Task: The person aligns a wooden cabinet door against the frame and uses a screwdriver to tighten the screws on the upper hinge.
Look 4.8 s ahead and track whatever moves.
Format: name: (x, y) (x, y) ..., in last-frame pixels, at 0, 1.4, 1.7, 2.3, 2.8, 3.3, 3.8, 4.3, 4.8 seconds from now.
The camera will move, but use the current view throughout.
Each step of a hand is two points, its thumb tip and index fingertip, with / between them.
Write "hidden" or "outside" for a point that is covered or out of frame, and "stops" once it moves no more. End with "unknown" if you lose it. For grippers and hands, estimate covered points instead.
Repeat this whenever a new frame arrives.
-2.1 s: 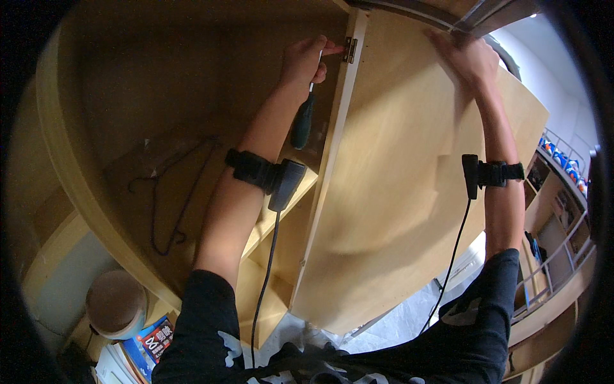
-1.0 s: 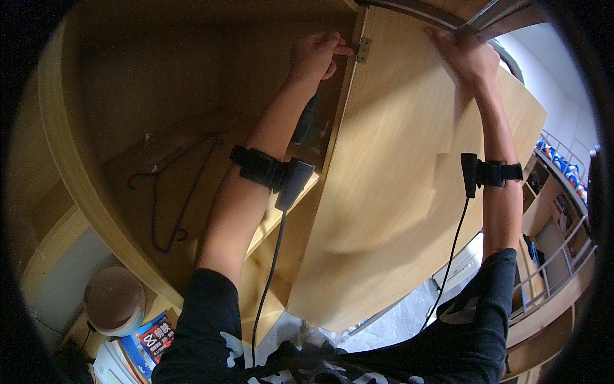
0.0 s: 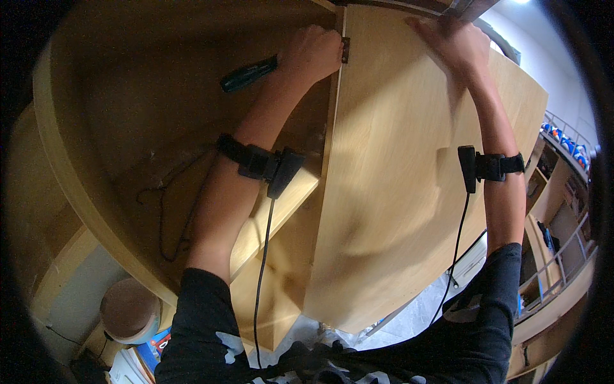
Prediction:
green-handled screwdriver: (267, 66) (270, 35) (264, 44) (245, 31) (249, 29) (229, 37) (219, 40) (232, 52) (244, 65)
light wooden cabinet door: (411, 166) (417, 170) (416, 177) (412, 182) (409, 185) (409, 184) (407, 186) (404, 187) (402, 186)
left hand: (338, 46)/(332, 45) (346, 46)/(343, 29) (333, 40)/(331, 31) (324, 34)/(326, 26) (320, 38)/(317, 30) (322, 39)/(315, 30) (322, 37)/(319, 24) (333, 27)/(333, 16) (315, 22)/(306, 19)
right hand: (413, 24)/(439, 22) (424, 19)/(438, 15) (426, 19)/(438, 16) (422, 19)/(439, 23) (417, 12)/(434, 18) (413, 16)/(431, 18) (409, 16)/(430, 22) (408, 19)/(429, 26) (407, 13)/(426, 19)

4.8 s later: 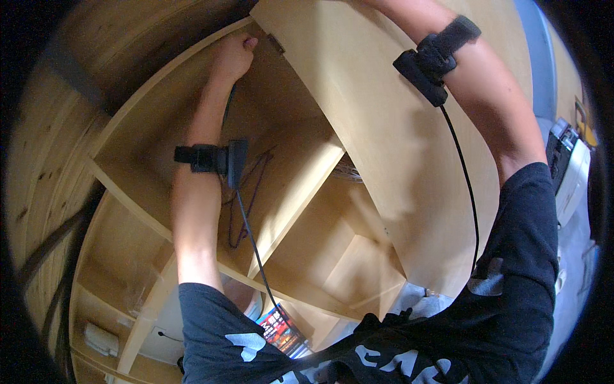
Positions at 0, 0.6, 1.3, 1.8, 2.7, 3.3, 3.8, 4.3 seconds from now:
green-handled screwdriver: (231, 96) (362, 292) (351, 276) (322, 191) (237, 85) (234, 83) stops
light wooden cabinet door: (408, 125) (399, 117) (394, 122) (399, 111) (412, 105) stops
left hand: (252, 37)/(250, 37) (363, 223)/(374, 233) (347, 292)/(366, 270) (311, 195)/(323, 175) (230, 96)/(227, 96) (226, 91)/(223, 94) stops

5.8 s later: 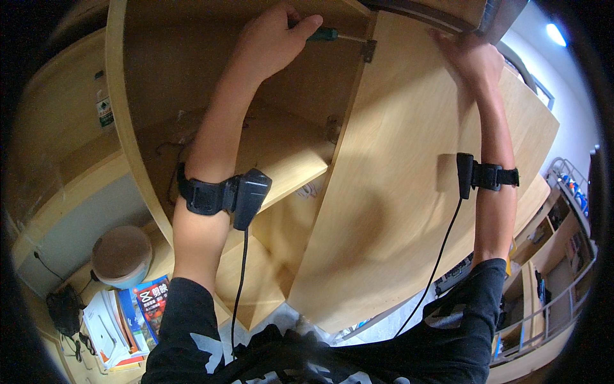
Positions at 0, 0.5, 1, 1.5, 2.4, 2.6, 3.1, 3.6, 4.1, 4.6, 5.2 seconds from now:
left hand: (317, 21)/(296, 28) (328, 22)/(308, 25) (300, 11)/(284, 23) (302, 14)/(287, 26) (305, 14)/(289, 22) (308, 15)/(291, 22) (317, 14)/(293, 14) (318, 15)/(294, 14) (320, 17)/(306, 6) (310, 3)/(293, 1) (310, 7)/(297, 15)

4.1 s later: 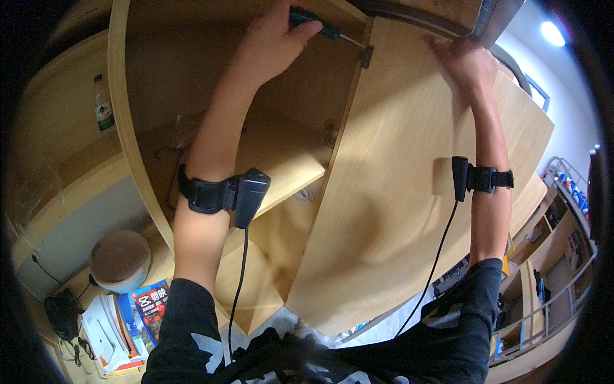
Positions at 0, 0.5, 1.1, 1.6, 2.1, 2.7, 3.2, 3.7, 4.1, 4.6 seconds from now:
green-handled screwdriver: (329, 30) (328, 32) (328, 35) (328, 36) (327, 38) (320, 36) stops
left hand: (319, 24)/(306, 13) (310, 10)/(293, 8) (310, 14)/(296, 22) (308, 15)/(296, 23) (308, 16)/(298, 26) (295, 19)/(290, 25) (290, 18)/(285, 24) (292, 20)/(287, 26) (298, 21)/(288, 25) (290, 22)/(283, 28)
right hand: (432, 40)/(454, 43) (432, 40)/(456, 42) (433, 40)/(457, 46) (434, 41)/(458, 46) (435, 42)/(458, 43) (432, 42)/(455, 50) (428, 40)/(453, 54) (430, 40)/(451, 40) (441, 40)/(453, 41) (445, 40)/(454, 39)

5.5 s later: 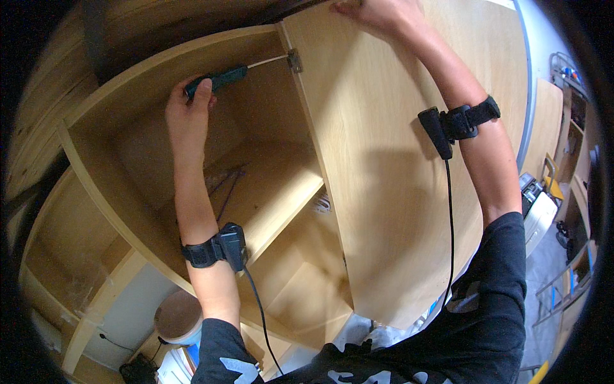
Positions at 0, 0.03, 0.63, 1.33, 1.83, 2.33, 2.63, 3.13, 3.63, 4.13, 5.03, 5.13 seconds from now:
green-handled screwdriver: (235, 74) (235, 75) (314, 145) (270, 72) (279, 65) (271, 66) (274, 70) (287, 67) (293, 67) (291, 68) (236, 87) (235, 99)
light wooden cabinet door: (406, 152) (405, 152) (402, 151) (405, 153) (411, 151) (407, 148) (403, 143) (404, 131) stops
small metal hinge: (295, 60) (295, 60) (295, 60) (297, 56) (303, 55) (298, 59) (298, 61) (308, 55) (311, 55) (309, 57) (278, 66) (278, 66)
left hand: (206, 81)/(203, 80) (206, 81)/(204, 79) (301, 97)/(323, 97) (294, 61)/(286, 64) (300, 57)/(293, 58) (294, 60)/(288, 62) (300, 61)/(294, 63) (310, 61)/(307, 62) (314, 61)/(311, 62) (314, 62)/(309, 62) (233, 78)/(250, 72) (240, 85)/(250, 77)
right hand: (345, 4)/outside (345, 4)/outside outside outside outside outside outside (358, 1)/outside outside (351, 5)/outside outside outside

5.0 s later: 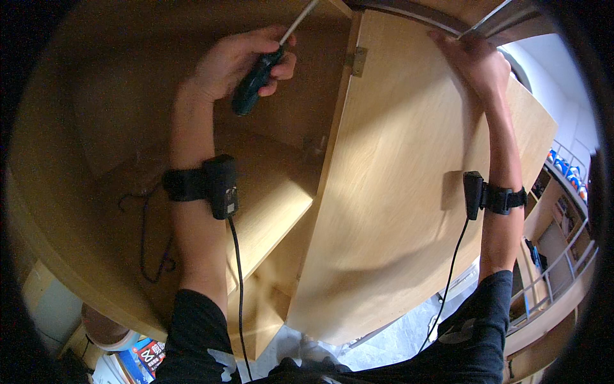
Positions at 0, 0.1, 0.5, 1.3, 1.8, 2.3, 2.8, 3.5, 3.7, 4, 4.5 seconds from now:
green-handled screwdriver: (272, 57) (261, 72) (273, 45) (267, 19) (273, 27) (290, 34) (293, 34) (297, 31) (295, 20) (299, 16) (315, 21)
left hand: (279, 44)/(296, 46) (280, 57)/(292, 52) (258, 52)/(313, 31) (312, 33)/(317, 18) (309, 39)/(317, 42) (322, 40)/(327, 47) (325, 43)/(330, 50) (337, 37)/(331, 53) (336, 15)/(333, 43) (323, 4)/(317, 14) (348, 31)/(312, 7)

